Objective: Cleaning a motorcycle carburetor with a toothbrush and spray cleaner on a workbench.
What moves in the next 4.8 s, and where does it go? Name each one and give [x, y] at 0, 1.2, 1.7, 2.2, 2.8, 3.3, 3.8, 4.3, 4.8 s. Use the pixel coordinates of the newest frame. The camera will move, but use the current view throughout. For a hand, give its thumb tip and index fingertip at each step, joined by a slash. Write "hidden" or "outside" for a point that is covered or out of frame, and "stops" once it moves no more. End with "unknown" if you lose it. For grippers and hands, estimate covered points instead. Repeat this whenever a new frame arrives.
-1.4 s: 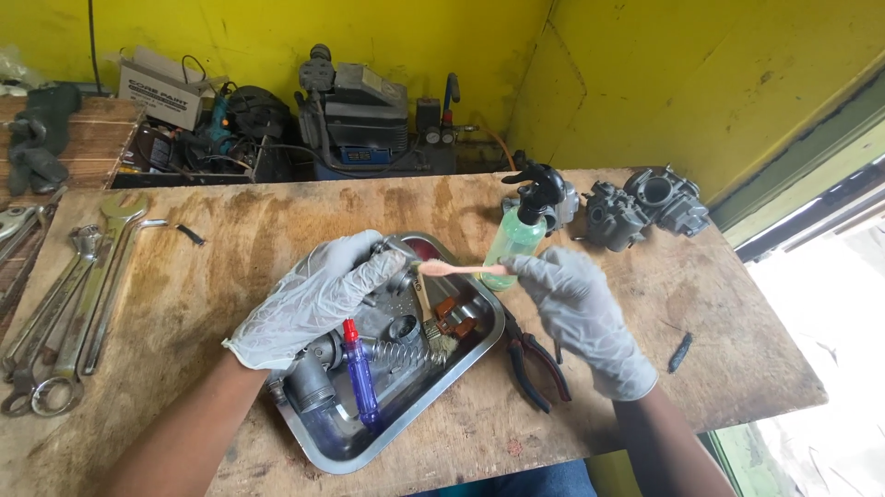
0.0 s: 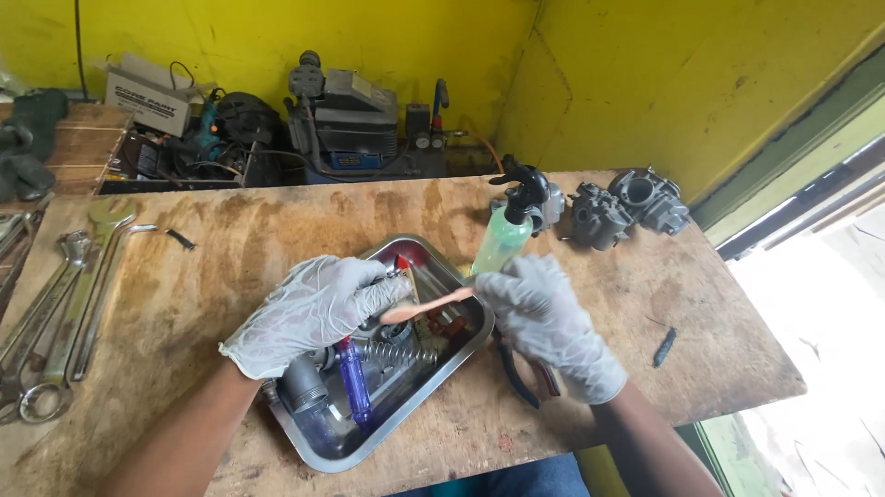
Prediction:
pink toothbrush: [449, 298] [477, 278] [464, 294] [456, 307] [468, 309] [467, 317] [465, 317] [460, 316] [471, 303]
grey metal carburetor: [376, 297] [373, 285] [375, 283] [380, 295] [382, 294] [383, 297] [383, 301] [381, 298] [367, 278]
left hand: [403, 283]/[376, 312] [403, 296]/[395, 283] [389, 298]/[393, 272] [392, 313]/[406, 290] [401, 311]/[401, 302] [403, 313]/[400, 305] [401, 319]/[400, 308] [403, 316]/[407, 303] [379, 252]/[392, 238]
right hand: [489, 295]/[476, 284] [487, 276]/[481, 278] [466, 295]/[471, 302] [461, 308]/[468, 310] [473, 308]/[476, 309] [474, 313]/[479, 318] [470, 314]/[476, 318] [465, 315]/[473, 315] [481, 303]/[483, 300]

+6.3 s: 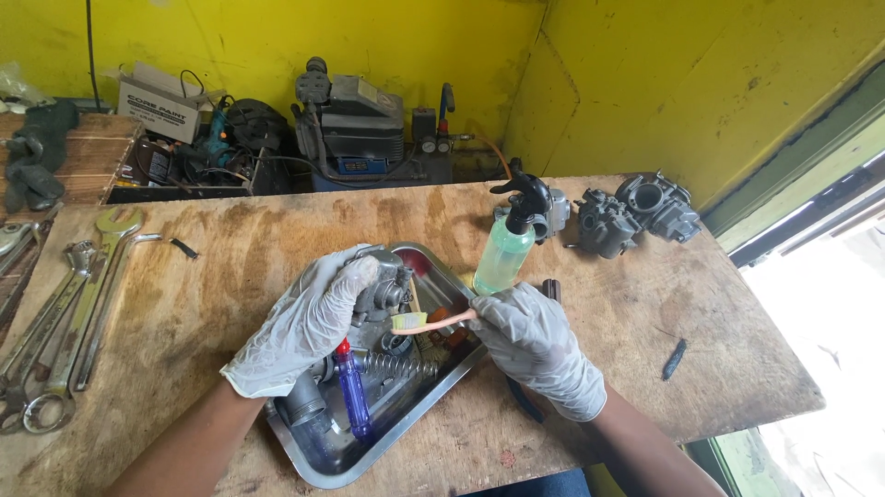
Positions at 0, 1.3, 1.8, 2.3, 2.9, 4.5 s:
pink toothbrush: [452, 320] [463, 291] [466, 296] [460, 301] [478, 290] [452, 315]
grey metal carburetor: [379, 293] [384, 298] [394, 314] [393, 315] [398, 318] [403, 333]
left hand: [379, 259]/[382, 268] [410, 287]/[392, 294] [406, 286]/[401, 311] [407, 281]/[394, 315] [397, 283]/[373, 326] [410, 301]/[391, 340]
right hand: [472, 317]/[470, 298] [492, 302]/[498, 296] [483, 301]/[490, 299] [486, 305]/[483, 308] [489, 298]/[490, 284] [465, 314]/[463, 309]

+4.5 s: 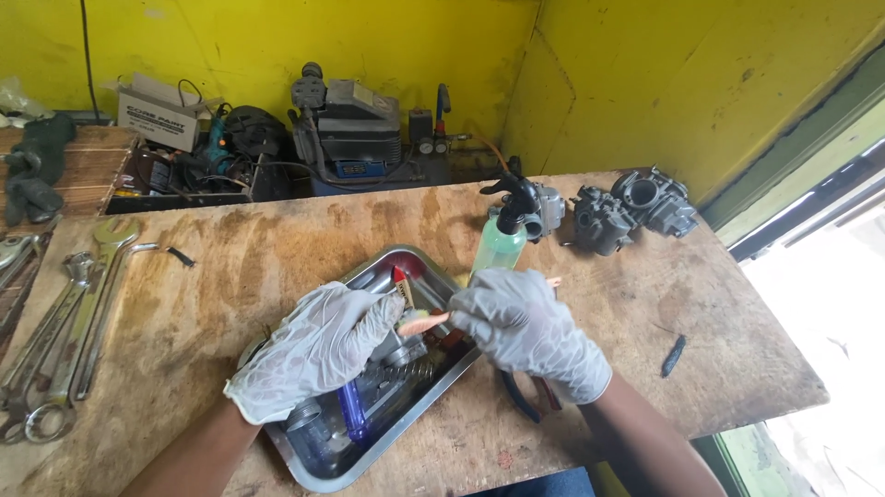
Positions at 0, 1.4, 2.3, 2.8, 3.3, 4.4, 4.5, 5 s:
pink toothbrush: [442, 318] [450, 321] [436, 335] [440, 336] [430, 344] [423, 355] [432, 343] [414, 339]
grey metal carburetor: [394, 337] [394, 345] [393, 346] [391, 330] [391, 330] [391, 329] [388, 316] [385, 300]
left hand: [400, 305]/[382, 344] [405, 299]/[385, 346] [404, 308]/[382, 354] [394, 321]/[392, 304] [392, 326]/[391, 312] [392, 298]/[385, 323] [387, 290]/[383, 321] [357, 256]/[398, 315]
right hand: [456, 317]/[454, 311] [457, 327]/[461, 327] [445, 329]/[452, 330] [437, 347]/[454, 347] [436, 348]/[470, 343] [447, 357]/[468, 340] [445, 351]/[463, 334] [432, 327]/[439, 343]

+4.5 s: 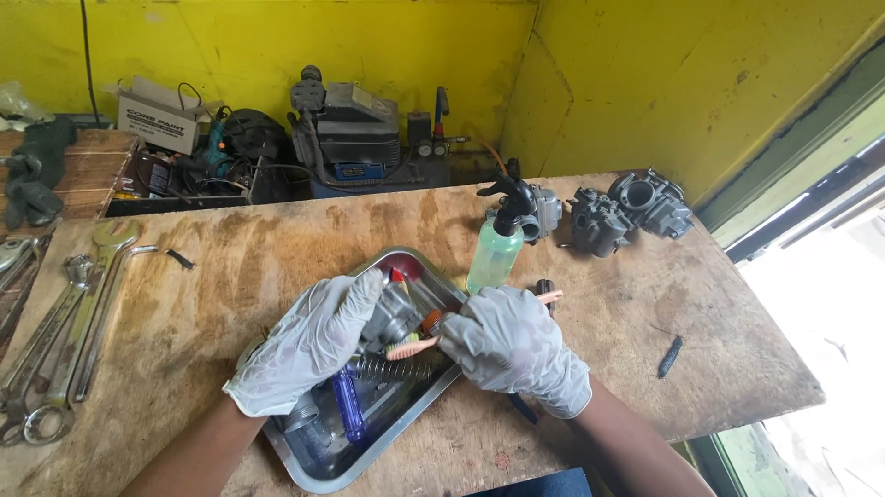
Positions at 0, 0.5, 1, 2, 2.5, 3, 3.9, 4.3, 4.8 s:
pink toothbrush: [431, 342] [413, 338] [421, 328] [419, 321] [429, 317] [426, 322] [429, 319] [420, 330] [423, 330]
grey metal carburetor: [387, 315] [384, 299] [368, 278] [382, 276] [383, 277] [385, 280] [386, 279] [392, 283] [392, 283]
left hand: [387, 289]/[383, 320] [356, 255]/[398, 313] [329, 249]/[377, 253] [397, 285]/[390, 258] [392, 277]/[382, 264] [392, 279]/[387, 260] [402, 281]/[392, 265] [418, 323]/[403, 275] [412, 331]/[408, 289]
right hand: [445, 350]/[463, 333] [431, 326]/[438, 341] [435, 323]/[443, 319] [436, 329]/[452, 327] [446, 314]/[451, 325] [449, 332]/[465, 317] [442, 323]/[461, 328] [434, 349]/[442, 324] [439, 343]/[439, 322]

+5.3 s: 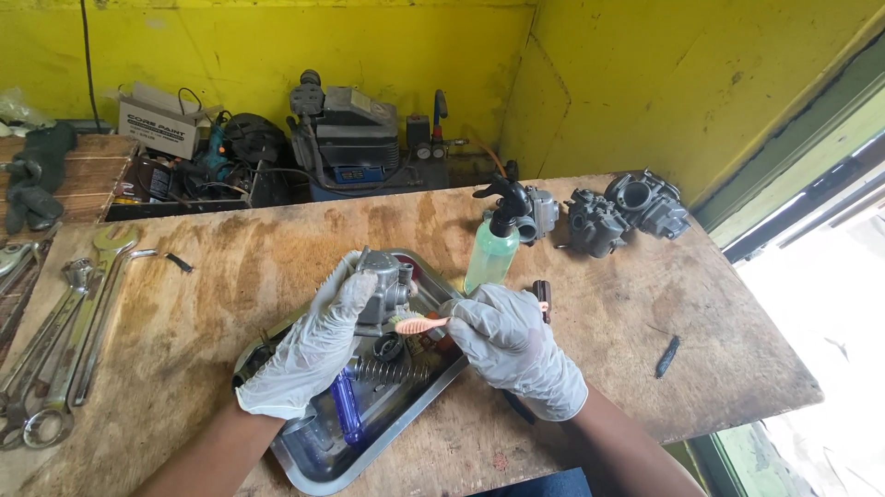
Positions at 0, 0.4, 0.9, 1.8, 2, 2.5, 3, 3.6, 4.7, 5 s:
pink toothbrush: [440, 322] [414, 334] [424, 322] [421, 315] [412, 317] [426, 306] [413, 325] [435, 321] [448, 323] [439, 319]
grey metal carburetor: [380, 293] [395, 293] [393, 284] [375, 282] [368, 281] [359, 278] [368, 291] [360, 301] [363, 312] [363, 313]
left hand: [400, 305]/[397, 277] [399, 291]/[397, 267] [417, 310]/[412, 268] [335, 243]/[366, 251] [331, 239]/[363, 242] [336, 249]/[377, 246] [335, 255]/[374, 254] [337, 264]/[375, 265] [343, 281]/[367, 276] [341, 307]/[357, 269]
right hand: [449, 323]/[452, 318] [450, 328]/[459, 348] [437, 333]/[449, 318] [438, 321]/[449, 312] [427, 321]/[443, 319] [421, 322]/[441, 321] [425, 319]/[442, 317] [448, 312]/[452, 317] [455, 322]/[455, 316] [451, 325]/[444, 320]

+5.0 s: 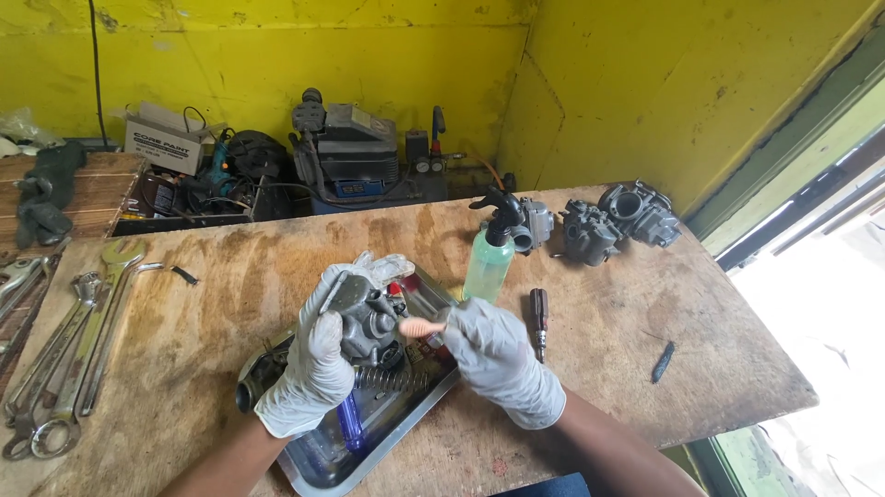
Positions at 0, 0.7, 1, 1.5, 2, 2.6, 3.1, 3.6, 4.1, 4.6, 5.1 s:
pink toothbrush: [438, 327] [438, 327] [454, 298] [453, 319] [436, 328] [435, 338] [440, 338] [429, 348] [424, 351] [445, 321] [435, 336]
grey metal carburetor: [364, 320] [368, 319] [372, 318] [361, 312] [355, 319] [358, 329] [362, 327] [350, 323] [363, 325] [367, 351] [367, 351]
left hand: [343, 315]/[359, 278] [346, 306]/[385, 274] [347, 292]/[389, 277] [334, 289]/[360, 287] [329, 280]/[377, 287] [339, 287]/[389, 291] [344, 288]/[392, 292] [342, 283]/[370, 290] [357, 288]/[392, 294] [364, 310]/[393, 308] [362, 302]/[412, 342]
right hand: [450, 332]/[443, 327] [456, 324]/[457, 341] [463, 295]/[474, 310] [464, 308]/[462, 315] [438, 327]/[448, 342] [446, 334]/[448, 337] [453, 352]/[456, 362] [435, 347]/[446, 337] [435, 339]/[431, 331] [448, 323]/[443, 324] [449, 332]/[448, 314]

